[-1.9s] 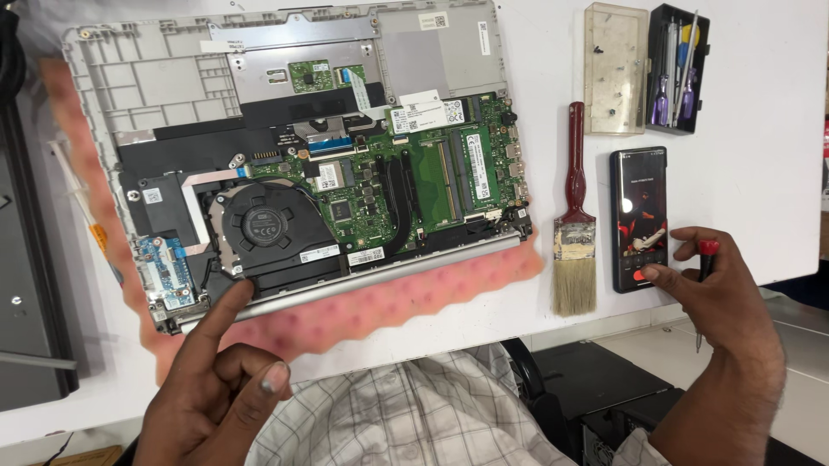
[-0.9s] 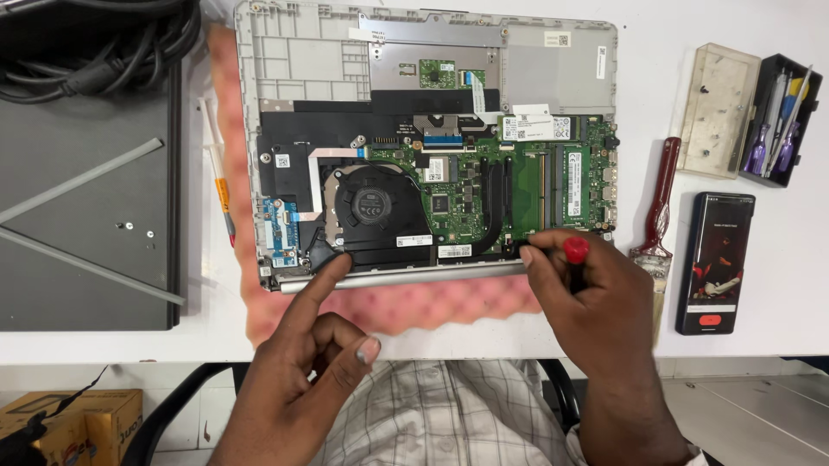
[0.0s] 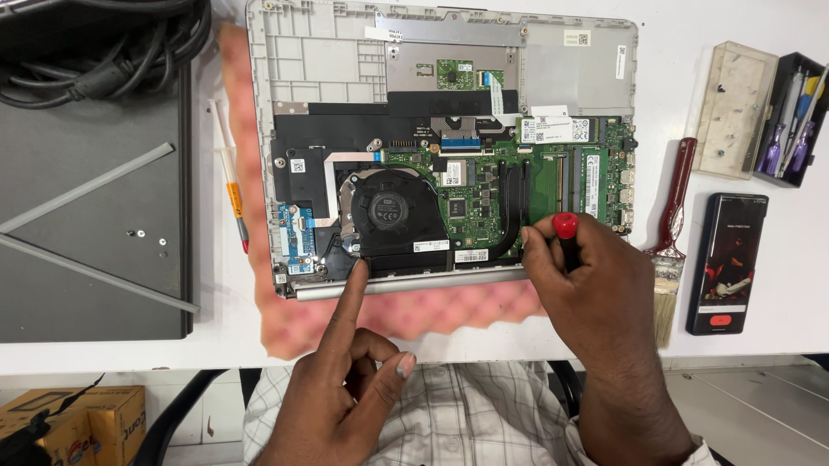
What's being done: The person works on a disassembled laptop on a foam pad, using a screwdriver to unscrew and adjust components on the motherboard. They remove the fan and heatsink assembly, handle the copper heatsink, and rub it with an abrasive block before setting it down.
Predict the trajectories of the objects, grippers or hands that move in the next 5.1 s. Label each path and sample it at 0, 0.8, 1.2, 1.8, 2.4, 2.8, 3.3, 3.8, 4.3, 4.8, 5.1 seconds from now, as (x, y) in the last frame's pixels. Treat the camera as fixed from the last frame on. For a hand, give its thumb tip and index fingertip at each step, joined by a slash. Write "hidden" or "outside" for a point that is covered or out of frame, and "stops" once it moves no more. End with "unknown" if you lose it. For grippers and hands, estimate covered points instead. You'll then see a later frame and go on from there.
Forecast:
red-capped black screwdriver: (567, 245) (564, 244) (556, 258) (498, 259) (490, 256) (490, 256) (493, 256) (494, 253) (489, 245) (485, 249) (497, 242)
copper and black heatsink: (504, 247) (504, 247) (504, 247) (504, 247) (504, 247) (504, 247) (504, 247) (480, 252) (476, 253) (471, 254) (481, 256)
left hand: (405, 362)/(357, 264) (394, 363)/(353, 269) (394, 364)/(353, 268) (392, 361)/(358, 275) (393, 361)/(356, 268) (392, 351)/(357, 266) (391, 347)/(356, 265) (393, 346)/(359, 268) (395, 344)/(362, 266) (391, 344)/(364, 266) (391, 333)/(361, 258)
right hand: (529, 237)/(539, 239) (525, 236)/(539, 238) (516, 256)/(527, 233) (522, 277)/(497, 241) (509, 273)/(491, 235) (508, 269)/(496, 238) (504, 267)/(497, 240) (502, 267)/(500, 239) (498, 265)/(495, 236) (496, 264)/(498, 237) (512, 262)/(508, 235)

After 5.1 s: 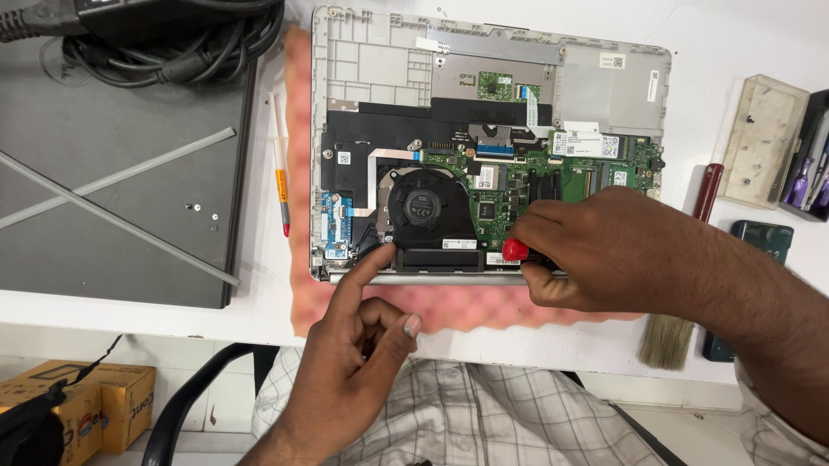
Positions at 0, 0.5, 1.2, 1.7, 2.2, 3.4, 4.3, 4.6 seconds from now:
red-capped black screwdriver: (521, 251) (550, 263) (660, 329) (655, 344) (624, 346) (674, 281) (660, 261) (660, 261)
copper and black heatsink: (508, 260) (533, 278) (538, 307) (519, 300) (486, 335) (440, 307) (422, 331) (416, 353)
left hand: (413, 328)/(390, 254) (429, 293)/(418, 259) (399, 365)/(402, 360) (362, 346)/(349, 359) (428, 386)/(426, 345) (438, 324)/(453, 324) (421, 348)/(426, 349) (416, 366)/(414, 365)
right hand: (535, 271)/(532, 245) (561, 312)/(547, 262) (679, 324)/(617, 326) (590, 343)/(576, 324) (560, 350)/(539, 331) (654, 256)/(681, 260) (577, 354)/(579, 353) (561, 372)/(570, 367)

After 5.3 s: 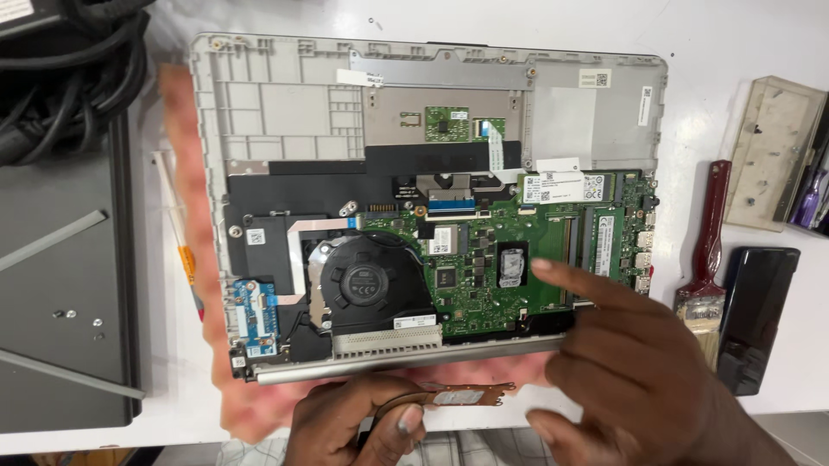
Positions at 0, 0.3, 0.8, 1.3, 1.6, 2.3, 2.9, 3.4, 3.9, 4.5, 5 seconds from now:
copper and black heatsink: (402, 400) (404, 399) (404, 396) (405, 386) (401, 373) (399, 343) (423, 355) (461, 361) (461, 385) (478, 444) (488, 458)
left hand: (414, 409)/(415, 401) (422, 411)/(422, 403) (420, 405)/(425, 402) (415, 395)/(424, 390) (410, 388)/(422, 380) (404, 360)/(421, 363) (423, 384)/(446, 379) (421, 400)/(467, 366) (451, 420)/(465, 403) (486, 465)/(502, 446) outside/(517, 455)
right hand: (539, 401)/(566, 377) (512, 374)/(549, 357) (513, 353)/(555, 348) (806, 332)/(687, 359) (770, 299)/(708, 336) (608, 323)/(616, 307) (539, 371)/(527, 362) (584, 365)/(570, 359) (573, 387)/(561, 385) (578, 406)/(570, 393) (583, 400)/(575, 386)

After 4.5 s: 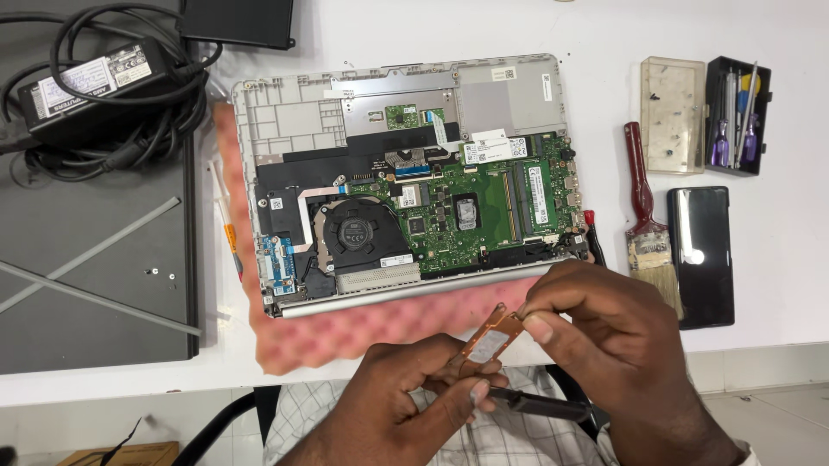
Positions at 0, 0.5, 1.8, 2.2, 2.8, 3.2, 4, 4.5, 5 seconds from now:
copper and black heatsink: (466, 373) (476, 384) (484, 355) (492, 362) (508, 392) (513, 393) (505, 377) (503, 370) (491, 296)
left hand: (476, 391)/(490, 378) (486, 396)/(503, 384) (452, 359)/(461, 349) (456, 366)/(463, 348) (510, 390)/(502, 390) (510, 420)/(502, 416) (495, 393)/(490, 389) (484, 387)/(486, 380) (479, 303)/(459, 277)
right hand: (541, 325)/(534, 318) (545, 321)/(540, 315) (552, 351)/(558, 330) (560, 379)/(572, 354) (650, 396)/(647, 375) (614, 375)/(648, 370) (622, 366)/(672, 389) (617, 391)/(667, 392) (594, 350)/(584, 304)

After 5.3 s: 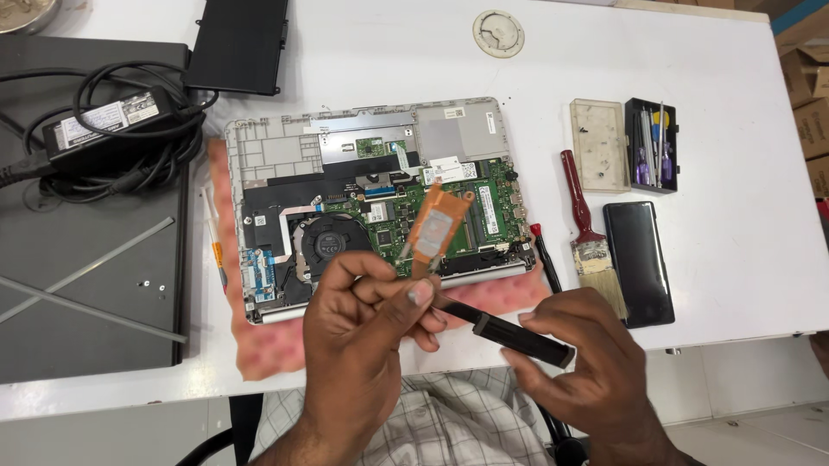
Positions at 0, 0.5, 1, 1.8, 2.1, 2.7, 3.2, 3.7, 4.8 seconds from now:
copper and black heatsink: (429, 287) (477, 303) (482, 299) (468, 267) (499, 256) (607, 258) (650, 293) (613, 332) (621, 340)
red-handled paintbrush: (589, 237) (589, 237) (589, 237) (548, 253) (774, 353) outside outside outside outside
left hand: (412, 292)/(394, 274) (442, 313)/(449, 302) (520, 310)/(521, 338) (513, 274)/(513, 286) (549, 258)/(544, 271) (654, 269)/(639, 284) (653, 297)/(641, 295) (651, 363)/(641, 320) (651, 362)/(636, 318)
right hand: (507, 350)/(534, 316) (547, 346)/(573, 319) (614, 325)/(646, 280) (535, 283)/(570, 250) (713, 344)/(777, 309) (793, 450)/outside (653, 456)/(648, 438) outside/(705, 449) (784, 465)/outside

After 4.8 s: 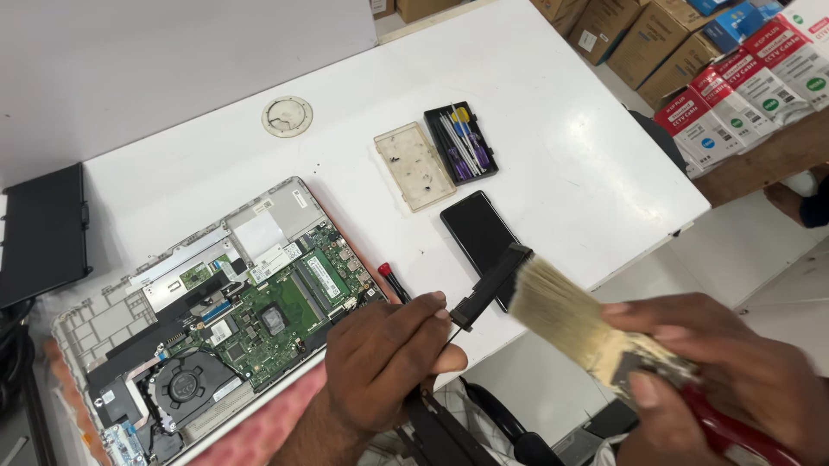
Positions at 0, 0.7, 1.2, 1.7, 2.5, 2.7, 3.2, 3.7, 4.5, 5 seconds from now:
copper and black heatsink: (440, 347) (459, 351) (474, 359) (471, 360) (454, 404) (438, 381) (367, 324) (407, 327) (485, 332) (451, 335)
red-handled paintbrush: (661, 382) (661, 353) (664, 375) (601, 424) (802, 363) (796, 359) (759, 295) (720, 287) (515, 353) (725, 343)
left hand: (474, 354)/(446, 321) (490, 347)/(467, 325) (506, 371)/(474, 338) (499, 377)/(467, 341) (444, 400)/(426, 389) (409, 368)/(406, 376) (416, 290)/(416, 313) unknown
right hand: (665, 376)/(701, 335) (555, 305)/(600, 288) (519, 301)/(538, 292) (531, 310)/(535, 309) (682, 281)/(706, 285) (693, 278)/(717, 281) (720, 258)/(749, 255) (696, 266)/(713, 268) (542, 335)/(554, 317) (620, 323)/(627, 310)

